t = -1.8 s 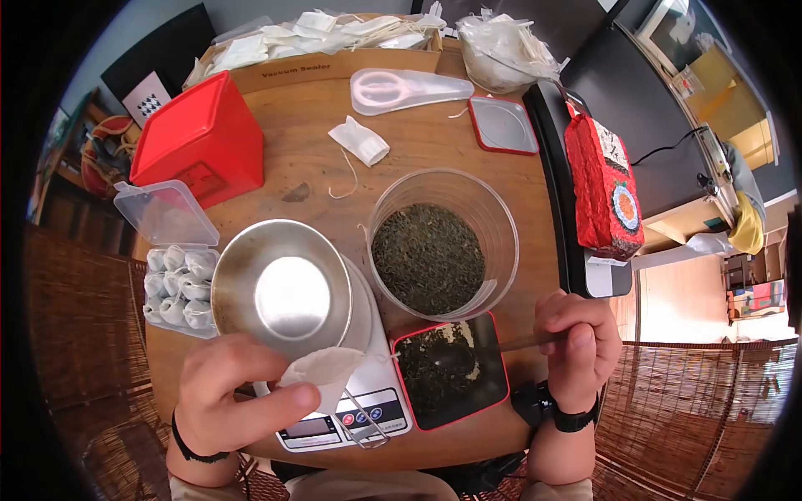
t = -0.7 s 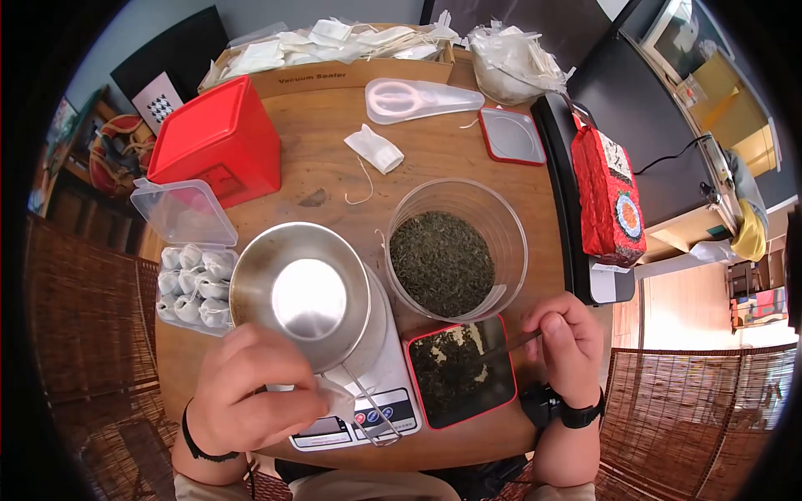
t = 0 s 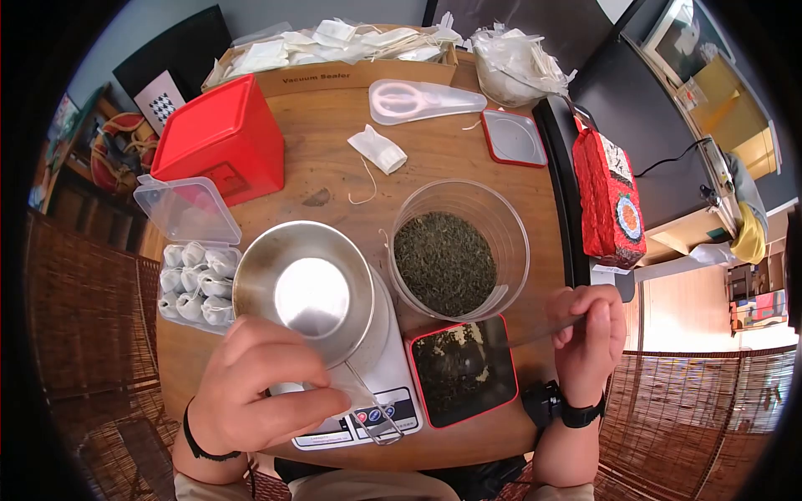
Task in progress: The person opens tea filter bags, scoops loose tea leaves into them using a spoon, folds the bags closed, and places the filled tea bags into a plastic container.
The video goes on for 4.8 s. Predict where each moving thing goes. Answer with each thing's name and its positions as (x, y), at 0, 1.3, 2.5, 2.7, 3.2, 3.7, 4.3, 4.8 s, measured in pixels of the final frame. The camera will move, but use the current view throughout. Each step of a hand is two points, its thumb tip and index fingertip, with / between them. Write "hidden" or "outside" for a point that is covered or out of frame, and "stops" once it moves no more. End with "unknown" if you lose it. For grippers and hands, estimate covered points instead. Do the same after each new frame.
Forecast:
long dark spoon: (520, 341) (502, 355) (518, 347) (507, 352) (509, 355) (501, 361) (496, 366) (475, 371)
left hand: (332, 404)/(340, 401) (335, 411)/(342, 396) (339, 411)/(347, 404) stops
right hand: (594, 301)/(570, 306) (547, 352)/(532, 342) (593, 311)/(565, 315) (586, 331)/(557, 324) (579, 389)/(550, 358) (523, 402)/(522, 369) (509, 400)/(504, 373) (499, 400)/(493, 390)

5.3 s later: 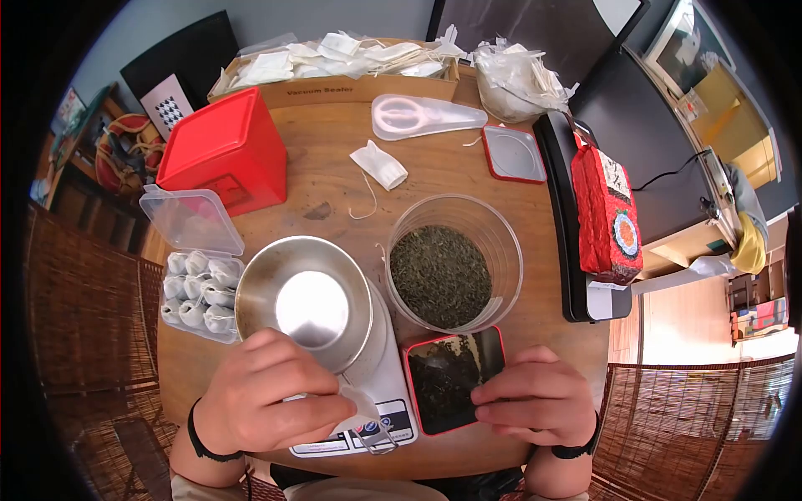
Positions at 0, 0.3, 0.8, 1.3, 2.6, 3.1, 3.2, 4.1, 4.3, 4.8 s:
long dark spoon: (464, 390) (455, 390) (461, 394) (459, 386) (456, 384) (455, 386) (456, 386) (459, 378) (466, 379) (484, 390)
right hand: (483, 431)/(481, 416) (475, 427)/(467, 418) (479, 424)/(478, 417) (480, 420)/(479, 413) (483, 413)/(478, 405) (475, 421)/(471, 411) (480, 422)/(475, 414) (492, 401)/(481, 395) (495, 402)/(485, 396) (503, 435)/(517, 408)

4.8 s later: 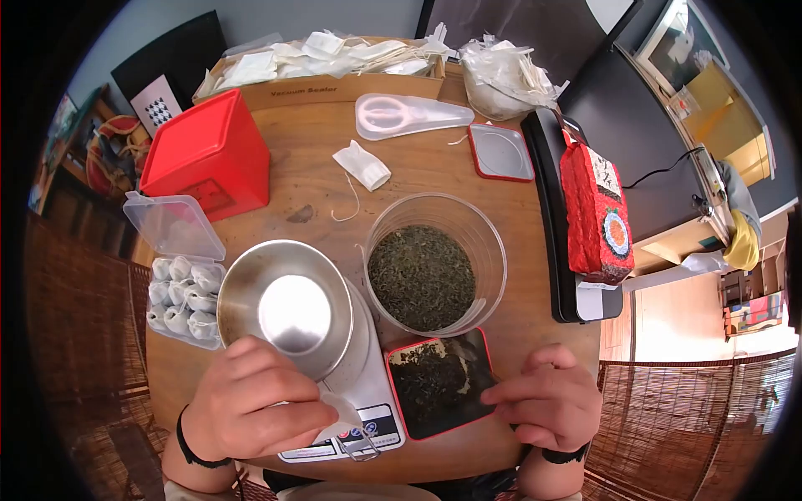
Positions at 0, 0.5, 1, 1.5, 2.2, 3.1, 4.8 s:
long dark spoon: (469, 396) (460, 392) (465, 397) (472, 391) (471, 370) stops
right hand: (489, 441)/(504, 413) (465, 436)/(486, 411) (469, 442)/(486, 418) (449, 454)/(474, 440) (435, 442)/(466, 435) (434, 441)/(464, 432) (426, 431)/(469, 428)

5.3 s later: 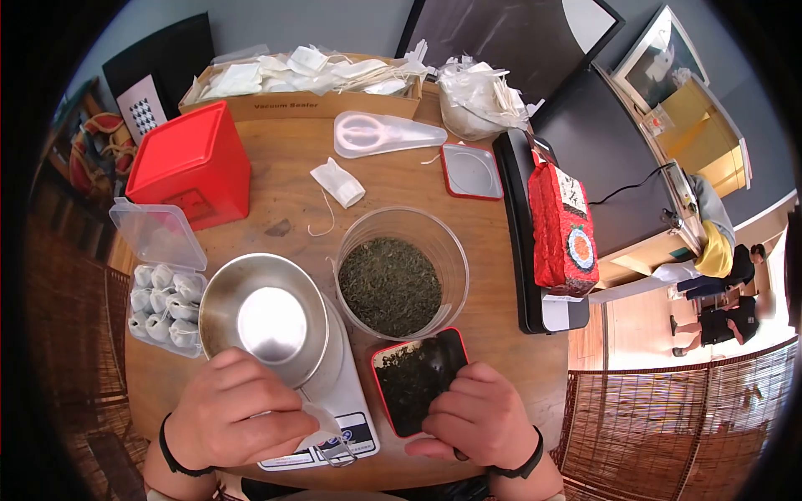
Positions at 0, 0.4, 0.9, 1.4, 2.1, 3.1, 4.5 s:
right hand: (410, 439)/(450, 437) (403, 428)/(448, 434) (399, 445)/(448, 443) (406, 444)/(453, 440) (393, 436)/(438, 437) (393, 437)/(430, 432) (399, 434)/(419, 416)

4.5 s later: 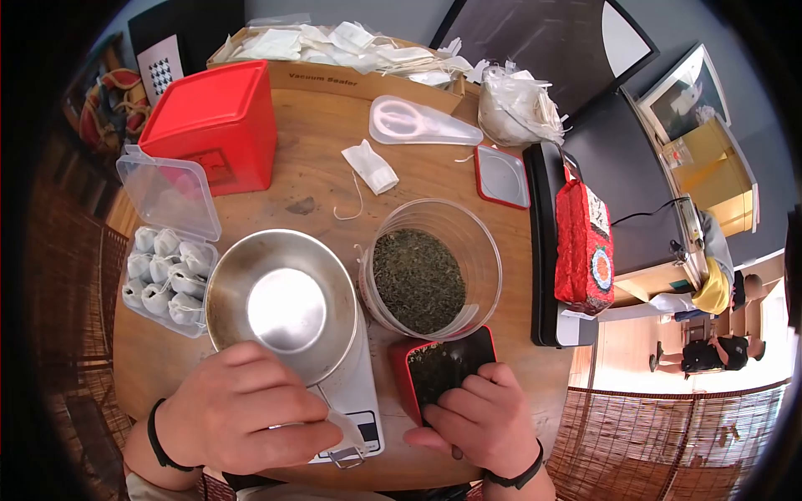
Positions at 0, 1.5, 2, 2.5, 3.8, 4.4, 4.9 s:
long dark spoon: (457, 374) (513, 393) (510, 393) (500, 394) (511, 393) (500, 395) (513, 390)
open red square tea tin: (445, 376) (459, 381) stops
right hand: (411, 436)/(435, 419) (602, 478)/(510, 432) (563, 447)/(501, 413) (571, 430)/(496, 421) (604, 401)/(515, 392) (538, 421)/(496, 400) (588, 392)/(518, 360)

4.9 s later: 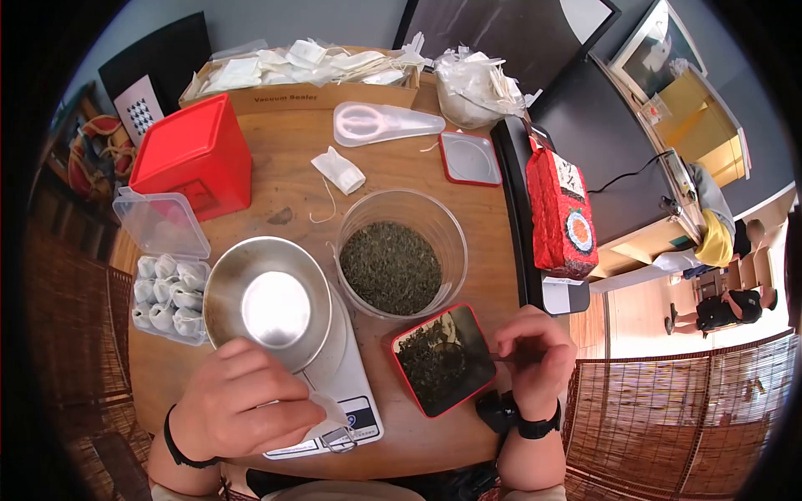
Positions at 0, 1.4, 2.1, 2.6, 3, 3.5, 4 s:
empty white tea filter bag: (330, 413) (310, 408) outside outside outside (458, 361) (447, 361)
long dark spoon: (489, 359) (488, 349) (518, 387) (518, 387) (518, 387) hidden hidden
left hand: (311, 419)/(315, 414) (292, 413)/(299, 408) outside outside outside unknown
right hand: (566, 354)/(497, 331) (536, 309)/(517, 295) outside/(432, 497) outside (410, 482)/(423, 495) (480, 373)/(509, 379) (471, 372)/(495, 375)

